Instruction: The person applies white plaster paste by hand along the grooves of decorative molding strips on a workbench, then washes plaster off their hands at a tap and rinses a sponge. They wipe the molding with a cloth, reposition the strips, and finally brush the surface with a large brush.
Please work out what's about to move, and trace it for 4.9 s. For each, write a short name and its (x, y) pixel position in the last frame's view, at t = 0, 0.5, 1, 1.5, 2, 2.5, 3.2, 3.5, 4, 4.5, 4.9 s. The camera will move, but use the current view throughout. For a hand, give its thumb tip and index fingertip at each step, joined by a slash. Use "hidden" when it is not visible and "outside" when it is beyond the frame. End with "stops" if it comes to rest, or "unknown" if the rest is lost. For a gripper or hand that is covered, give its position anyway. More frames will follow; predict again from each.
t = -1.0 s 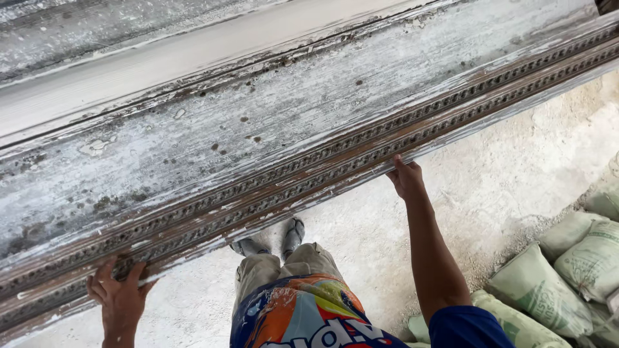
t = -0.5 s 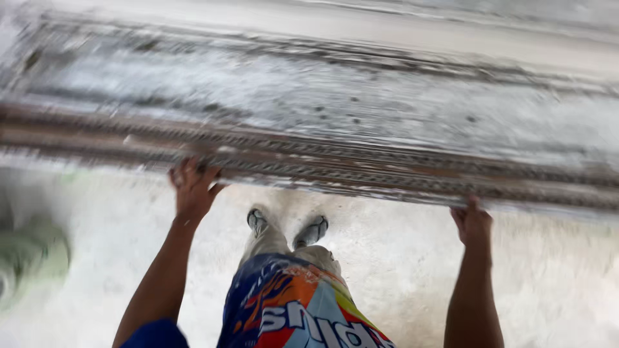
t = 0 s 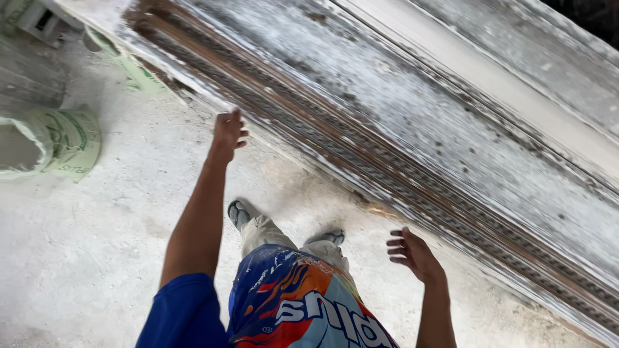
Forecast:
large wooden-handled paintbrush: hidden hidden outside outside outside outside outside outside outside (317, 31) (552, 181)
left hand: (240, 105)/(237, 113) (252, 151)/(250, 124) outside outside outside outside outside outside outside (306, 48)/(322, 33) (555, 197)/(581, 196)
right hand: (409, 229)/(393, 236) (268, 138)/(251, 141) (132, 43)/(130, 12) outside (199, 70)/(210, 71) (185, 52)/(192, 51) (187, 48)/(195, 47) (195, 59)/(205, 58) (247, 111)/(254, 108) (320, 234)/(326, 227) (413, 284)/(418, 276)

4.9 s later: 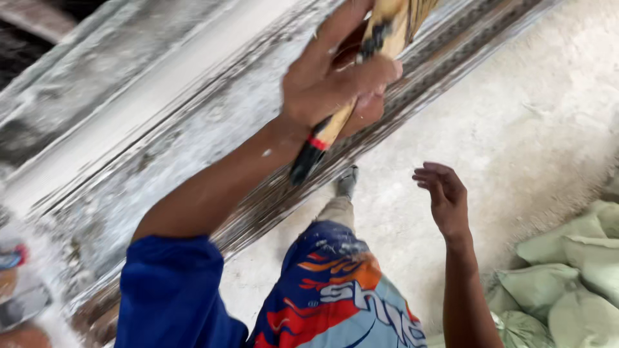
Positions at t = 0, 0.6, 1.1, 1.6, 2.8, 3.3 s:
large wooden-handled paintbrush: (368, 60) outside outside outside outside (413, 63)
left hand: (385, 71)/(392, 58) outside outside outside outside (426, 67)/(420, 54)
right hand: (430, 176)/(425, 166) (576, 61)/(566, 56) outside outside outside/(585, 0) (523, 49)/(508, 50)

